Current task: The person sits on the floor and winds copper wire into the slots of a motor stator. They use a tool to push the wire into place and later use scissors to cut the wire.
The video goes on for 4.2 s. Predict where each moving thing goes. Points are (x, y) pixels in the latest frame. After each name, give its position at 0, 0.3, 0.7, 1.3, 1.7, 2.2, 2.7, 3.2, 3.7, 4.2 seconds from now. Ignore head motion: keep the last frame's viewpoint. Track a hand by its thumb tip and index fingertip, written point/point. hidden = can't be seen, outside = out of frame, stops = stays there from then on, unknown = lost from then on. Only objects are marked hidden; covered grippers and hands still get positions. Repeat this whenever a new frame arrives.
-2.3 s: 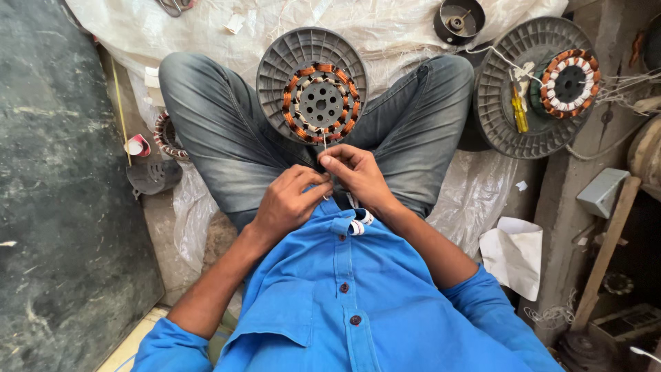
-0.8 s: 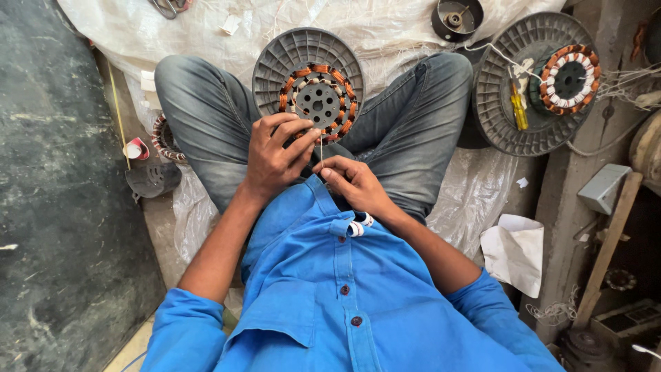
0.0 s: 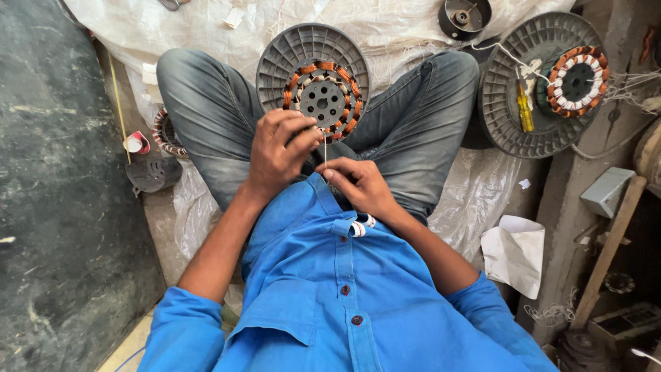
thin white-sleeved wire: (325, 153) (340, 163) (355, 152) (335, 156) (341, 159) (340, 159) (342, 159) (341, 162) (321, 147) (305, 139)
left hand: (319, 143)/(320, 131) (329, 172)/(338, 159) (340, 172)/(335, 163) (330, 170)/(330, 173) (332, 172)/(333, 171) (334, 172)/(333, 168) (333, 171)/(334, 164) (332, 171)/(332, 162) (330, 169)/(326, 165) (306, 158)/(297, 160)
right hand: (326, 174)/(319, 168) (351, 171)/(347, 164) (346, 169)/(343, 157) (351, 164)/(352, 158) (348, 118)/(350, 116) (332, 118)/(334, 111) (335, 121)/(337, 116) (338, 132)/(341, 125) (359, 163)/(364, 147) (516, 104)/(529, 99)

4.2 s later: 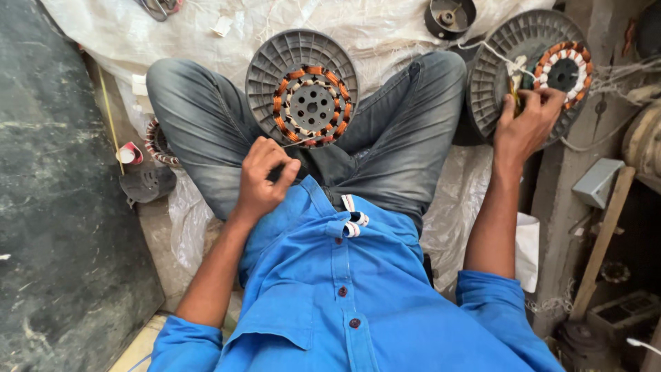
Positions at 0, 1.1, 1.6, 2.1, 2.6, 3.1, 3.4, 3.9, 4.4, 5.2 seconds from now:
yellow-handled screwdriver: (514, 100) (346, 149) (337, 140) (340, 146) (334, 137) (350, 154) (478, 125) (512, 114) stops
thin white-sleeved wire: (296, 143) (317, 141) (317, 138) (317, 140) (316, 138) (318, 136) (314, 134) stops
left hand: (298, 161)/(289, 164) (333, 147)/(314, 123) (328, 147)/(320, 127) (325, 149)/(317, 130) (323, 149)/(317, 127) (321, 150)/(316, 126) (316, 150)/(310, 127) (304, 149)/(285, 144) (300, 147)/(291, 141) (305, 154)/(295, 157)
right hand: (507, 103)/(519, 98) (348, 161)/(346, 140) (338, 157)/(338, 142) (343, 150)/(336, 141) (335, 155)/(334, 138) (332, 157)/(334, 141) (449, 119)/(467, 108) (467, 110)/(476, 102) (313, 176)/(308, 152) (328, 187)/(325, 181)

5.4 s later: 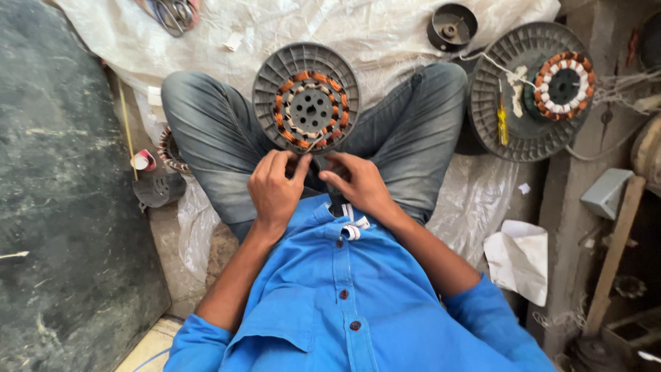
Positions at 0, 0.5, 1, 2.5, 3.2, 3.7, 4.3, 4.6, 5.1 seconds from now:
thin white-sleeved wire: (315, 144) (328, 151) (336, 163) (312, 152) (323, 151) (329, 160) (364, 185) (358, 182) (330, 155)
left hand: (308, 157)/(294, 161) (332, 169)/(327, 167) (343, 193)/(341, 193) (345, 197)/(339, 169) (315, 164)/(312, 163) (364, 211)/(365, 200) (352, 202)/(353, 192) (347, 192)/(348, 172) (333, 165)/(335, 158)
right hand: (322, 176)/(327, 160) (337, 172)/(328, 167) (356, 180)/(323, 174) (369, 182)/(368, 197) (315, 180)/(315, 169) (394, 203)/(392, 193) (384, 140)/(383, 132) (364, 133)/(358, 124) (340, 162)/(338, 152)

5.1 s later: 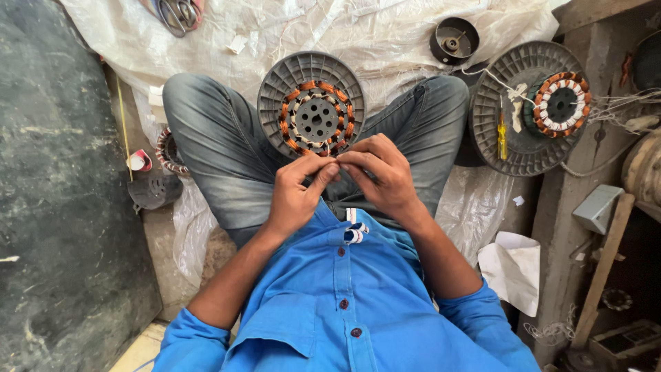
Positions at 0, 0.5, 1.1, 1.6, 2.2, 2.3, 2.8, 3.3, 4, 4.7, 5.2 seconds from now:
thin white-sleeved wire: (335, 158) (346, 160) (339, 169) (338, 166) (337, 162) (335, 160) (337, 160) (344, 165) (343, 162) (347, 166) (352, 168)
left hand: (337, 168)/(339, 161) (336, 165)/(339, 159) (321, 156)/(310, 142) (321, 155)/(309, 140) (318, 156)/(311, 142) (318, 155)/(311, 142) (318, 156)/(310, 141) (333, 163)/(321, 162) (328, 164)/(322, 165) (318, 156)/(310, 150) (330, 153)/(321, 149)
right hand: (344, 165)/(343, 156) (355, 149)/(360, 143) (338, 135)/(343, 131) (336, 138)/(336, 129) (326, 132)/(328, 125) (323, 134)/(324, 129) (335, 135)/(329, 129) (337, 137)/(330, 129) (332, 138)/(330, 131) (336, 133)/(326, 125) (340, 134)/(330, 129)

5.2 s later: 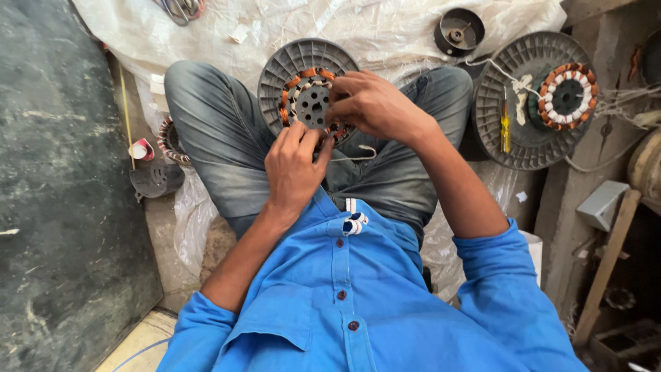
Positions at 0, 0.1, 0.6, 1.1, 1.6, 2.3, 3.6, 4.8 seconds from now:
left hand: (330, 143)/(321, 139) (326, 142)/(323, 132) (325, 142)/(322, 134) (321, 138)/(316, 135) (319, 135)/(316, 128) (327, 141)/(323, 132) (333, 141)/(326, 138) (336, 172)/(333, 171)
right hand: (341, 124)/(331, 118) (344, 121)/(333, 118) (336, 118)/(323, 112) (335, 120)/(325, 116) (336, 117)/(326, 118) (335, 118)/(325, 112) (338, 122)/(329, 118) (357, 124)/(352, 114)

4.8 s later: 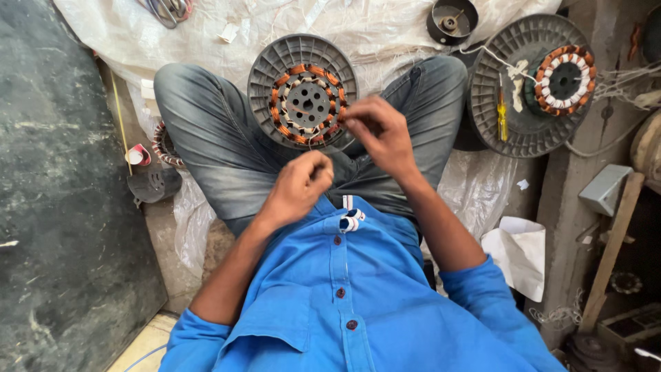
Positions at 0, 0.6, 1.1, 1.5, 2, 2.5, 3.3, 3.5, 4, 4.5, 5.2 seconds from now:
thin white-sleeved wire: (339, 148) (336, 161) (324, 133) (320, 124) (320, 132) (322, 135) (326, 135) (324, 131) (323, 133) (323, 136) (324, 130)
left hand: (331, 171)/(328, 170) (336, 216)/(331, 218) (308, 198)/(307, 200) (275, 173)/(279, 178) (259, 146)/(262, 139) (283, 142)/(277, 131) (280, 137)/(275, 127) (281, 139)/(277, 129) (318, 144)/(322, 131) (325, 143)/(320, 131) (319, 138)/(319, 131)
right hand: (350, 122)/(345, 113) (334, 149)/(335, 133) (325, 142)/(331, 131) (325, 142)/(327, 134) (329, 149)/(322, 139) (330, 157)/(333, 149) (338, 155)/(335, 149) (351, 138)/(348, 127) (336, 155)/(337, 149) (337, 161)/(335, 147) (426, 144)/(424, 142)

